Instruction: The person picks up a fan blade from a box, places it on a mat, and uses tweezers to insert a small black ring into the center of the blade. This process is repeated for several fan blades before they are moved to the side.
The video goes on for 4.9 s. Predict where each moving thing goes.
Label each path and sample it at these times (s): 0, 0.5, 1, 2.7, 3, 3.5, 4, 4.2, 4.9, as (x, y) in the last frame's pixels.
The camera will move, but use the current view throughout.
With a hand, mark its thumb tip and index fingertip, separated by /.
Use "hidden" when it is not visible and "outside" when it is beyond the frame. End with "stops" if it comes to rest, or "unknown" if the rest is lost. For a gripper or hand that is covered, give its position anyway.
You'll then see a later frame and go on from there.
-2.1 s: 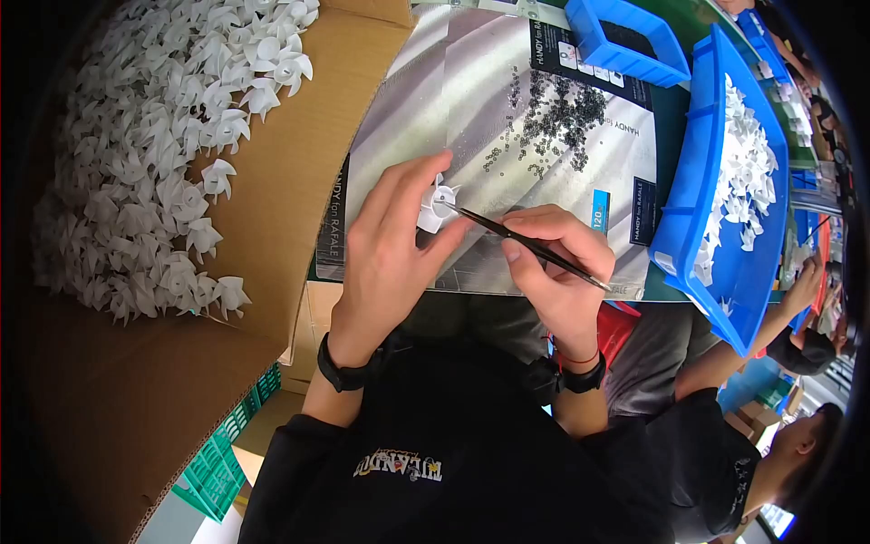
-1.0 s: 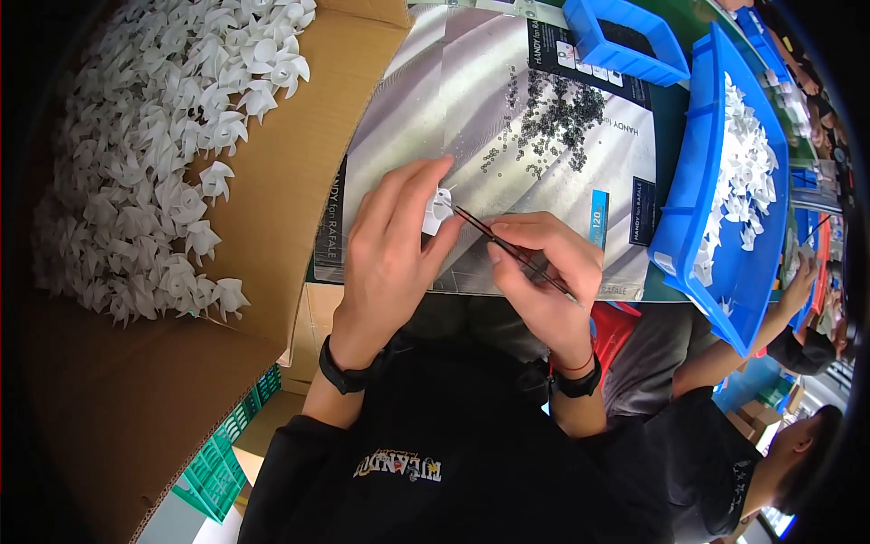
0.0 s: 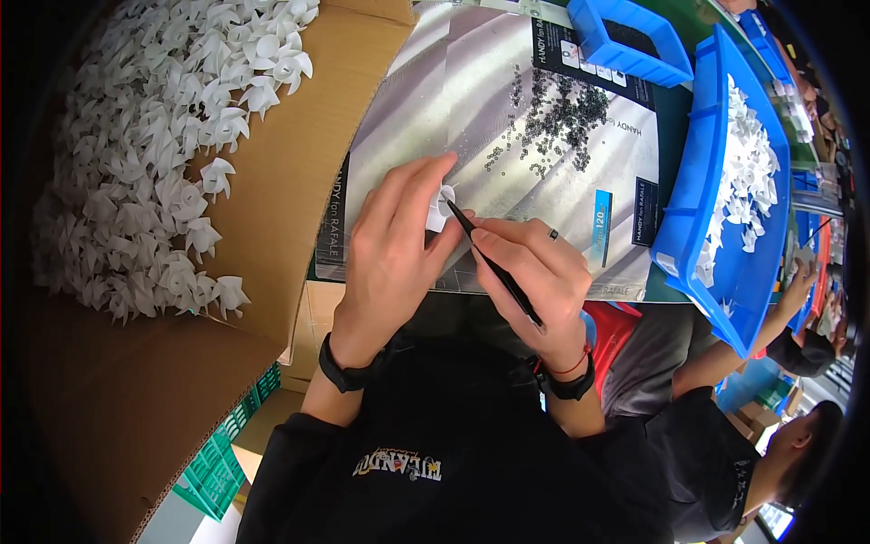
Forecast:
black tweezers: (498, 268) (516, 264) (518, 260) (585, 272) (576, 262) (598, 296) (603, 253) (621, 262) (606, 245)
white plastic fan blade: (439, 207) (434, 205) (436, 208) (420, 193) (422, 193) (418, 203) (439, 201) (451, 206) (459, 212)
left hand: (448, 218)/(451, 159) (458, 210)/(447, 155) (462, 214)/(452, 159) (447, 202)/(425, 152) (450, 200)/(428, 150) (451, 206)/(429, 156) (459, 215)/(449, 170) (470, 224)/(468, 182) (479, 249)/(511, 214)
right hand: (486, 256)/(484, 236) (498, 259)/(505, 243) (500, 262)/(506, 240) (553, 255)/(560, 238) (553, 254)/(565, 241) (563, 262)/(572, 254) (571, 239)/(572, 241) (598, 236)/(585, 242) (584, 220)/(566, 225)

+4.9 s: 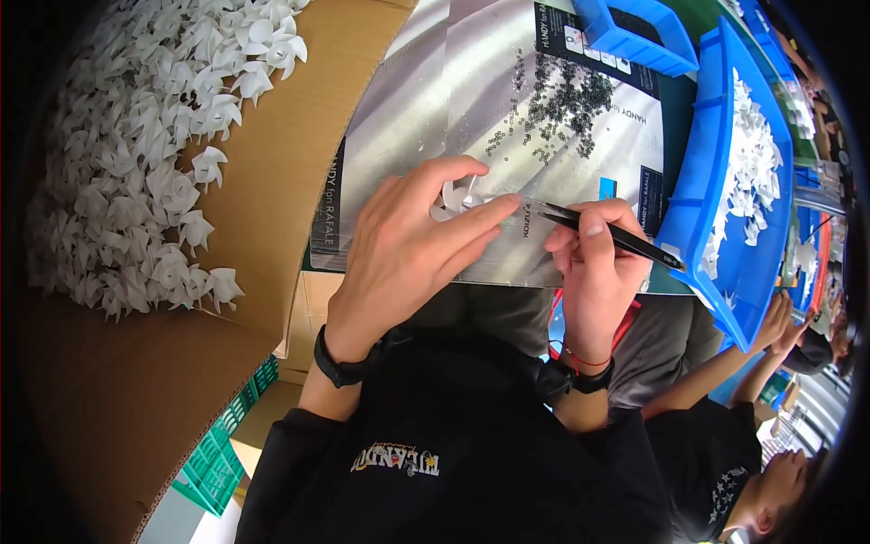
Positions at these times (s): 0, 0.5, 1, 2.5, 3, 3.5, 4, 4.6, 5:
black tweezers: (612, 234) (620, 235) (622, 232) (609, 284) (587, 267) (560, 255) (553, 254) (540, 257) (551, 257)
left hand: (480, 236)/(514, 200) (480, 238)/(516, 203) (476, 231)/(506, 195) (478, 220)/(477, 170) stops
right hand: (589, 208)/(571, 212) (596, 207)/(576, 211) (604, 214)/(586, 213) (581, 268)/(592, 258) (555, 252)/(565, 238) (521, 245)/(528, 230) (514, 246)/(522, 228) (505, 244)/(510, 229) (512, 248)/(521, 229)

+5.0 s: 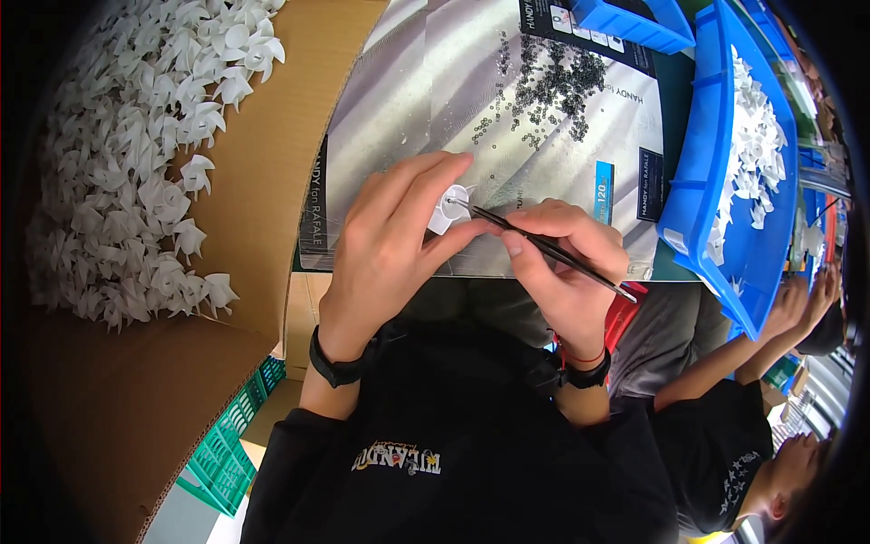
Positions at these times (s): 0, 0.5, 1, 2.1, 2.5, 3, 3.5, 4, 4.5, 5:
black tweezers: (545, 248) (546, 249) (780, 317) (565, 233) (564, 234) (563, 250) (553, 250) (566, 256) (695, 309) (601, 218)
white plastic fan blade: (450, 207) (453, 208) (763, 214) hidden hidden hidden hidden hidden hidden hidden
white plastic fan blade: hidden hidden hidden (434, 211) (442, 207) (473, 194) (474, 194) (476, 193) (631, 193) hidden
left hand: (473, 223)/(468, 157) (463, 223)/(470, 157) (427, 212)/(460, 151) (446, 215)/(431, 180) (451, 222)/(442, 187) (472, 212)/(469, 173) (477, 209)/(472, 173) (472, 214)/(472, 176) (481, 219)/(457, 172) (373, 137)/(349, 95)
right hand: (504, 240)/(512, 219) (503, 243)/(509, 222) (777, 260)/(778, 258) (545, 229)/(553, 212) (544, 231)/(550, 210) (546, 247)/(551, 224) (528, 250)/(537, 225) (539, 251)/(544, 228) (655, 264)/(678, 248) (590, 215)/(604, 194)

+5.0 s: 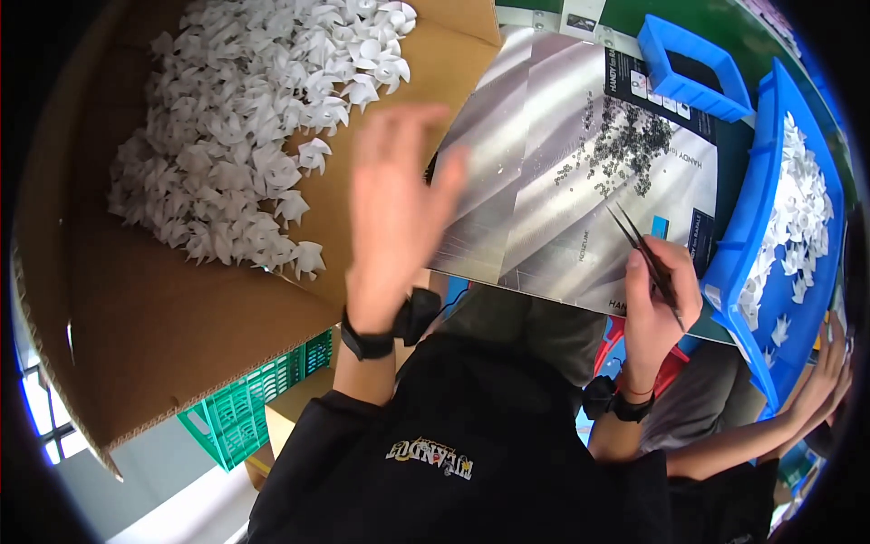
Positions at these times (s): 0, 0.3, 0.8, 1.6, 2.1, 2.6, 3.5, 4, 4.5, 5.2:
black tweezers: (650, 264) (652, 260) (651, 265) (634, 251) (623, 239) (634, 253) (620, 287) (618, 287) (610, 291) (625, 301)
white plastic fan blade: hidden hidden (399, 93) (531, 216) (542, 214) (557, 227) stops
white plastic fan blade: hidden hidden hidden (486, 205) (501, 218) (516, 237) (488, 204) stops
left hand: (473, 162)/(459, 123) (380, 76)/(350, 38) (412, 105)/(388, 62) (525, 202)/(523, 185) (516, 192)/(512, 164) (520, 210)/(533, 204) (543, 250)/(545, 213) stops
right hand: (641, 260)/(655, 243) (636, 251)/(647, 239) (635, 254)/(645, 241) (613, 244)/(621, 226) (602, 234)/(605, 216) (614, 246)/(620, 228) (602, 281)/(609, 266) (597, 283)/(605, 266) (595, 284)/(601, 263) (603, 291)/(609, 272)

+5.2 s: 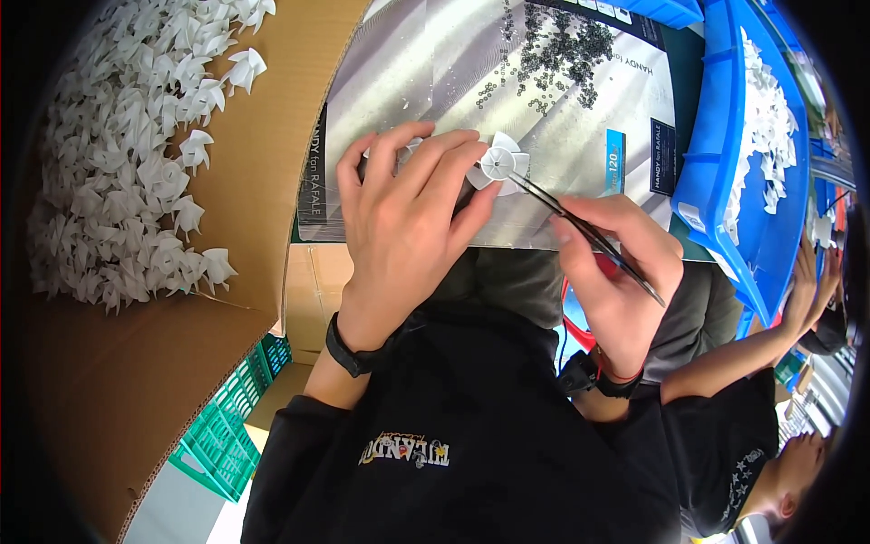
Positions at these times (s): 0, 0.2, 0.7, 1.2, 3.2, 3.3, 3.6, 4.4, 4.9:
black tweezers: (593, 237) (574, 226) (781, 288) (571, 189) (552, 206) (548, 206) (554, 208) (740, 310) (574, 139)
white plastic fan blade: (498, 163) (493, 163) (759, 183) hidden hidden hidden hidden hidden hidden
white plastic fan blade: (404, 152) (404, 152) (411, 162) (427, 177) (469, 155) (469, 155) (471, 155) hidden hidden
white plastic fan blade: (245, 68) (245, 68) (245, 68) (245, 68) (245, 68) (245, 68) (245, 68) (246, 79) (348, 124)
left hand: (482, 184)/(477, 149) (477, 183)/(473, 148) (453, 194)/(466, 150) (447, 194)/(432, 144) (473, 185)/(473, 119) unknown
right hand: (563, 229)/(567, 205) (551, 225)/(556, 198) (764, 258)/(771, 250) (542, 184)/(554, 164) (528, 207)/(535, 184) (527, 208)/(534, 185) (525, 205)/(535, 188) (710, 267)/(738, 250) (546, 137)/(549, 118)

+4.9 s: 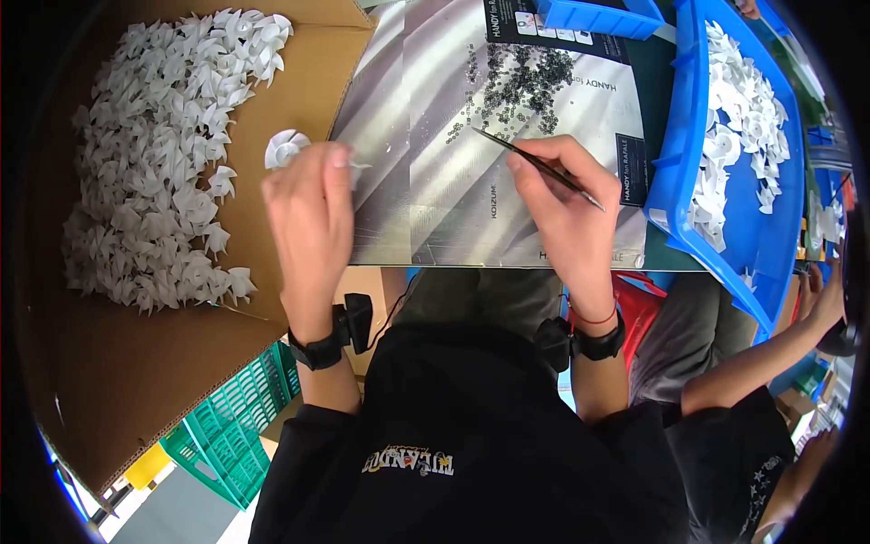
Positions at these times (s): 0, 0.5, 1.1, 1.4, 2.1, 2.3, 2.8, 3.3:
black tweezers: (541, 165) (533, 159) (537, 222) (555, 226) (548, 246) (543, 247) (541, 241) (516, 228)
white plastic fan blade: (345, 166) (403, 191) (432, 196) (430, 192) (427, 186) (428, 187) (431, 187) (435, 188)
white plastic fan blade: (287, 151) (303, 144) hidden hidden hidden hidden hidden hidden
left hand: (346, 155)/(338, 151) (360, 150)/(345, 124) (443, 216)/(429, 172) (451, 212)/(427, 172) (448, 199)/(424, 168) (449, 200)/(424, 169) (451, 200)/(427, 169) (444, 209)/(429, 167)
right hand: (515, 166)/(517, 149) (507, 157)/(510, 145) (519, 221)/(521, 200) (527, 230)/(533, 210) (525, 244)/(530, 230) (519, 246)/(526, 229) (516, 242)/(524, 224) (493, 229)/(493, 209)

